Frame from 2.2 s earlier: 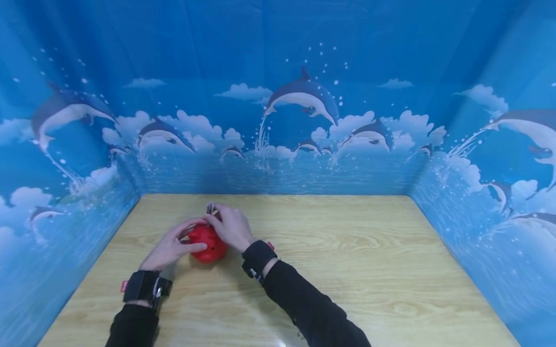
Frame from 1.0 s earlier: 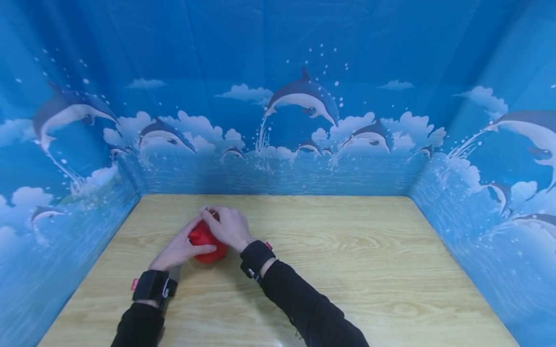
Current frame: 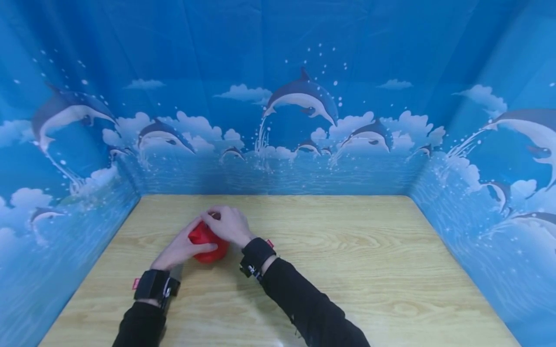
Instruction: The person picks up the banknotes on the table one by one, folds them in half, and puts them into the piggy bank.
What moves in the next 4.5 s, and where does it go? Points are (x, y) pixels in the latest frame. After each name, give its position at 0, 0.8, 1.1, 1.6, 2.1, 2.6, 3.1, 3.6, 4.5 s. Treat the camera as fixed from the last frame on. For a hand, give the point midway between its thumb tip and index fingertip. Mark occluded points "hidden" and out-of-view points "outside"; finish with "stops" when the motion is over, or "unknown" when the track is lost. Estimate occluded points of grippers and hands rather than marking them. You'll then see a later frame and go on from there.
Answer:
right hand: (201, 214) (202, 219) (202, 221) (203, 222) (204, 221) (203, 222) (203, 223) (204, 226) (231, 220)

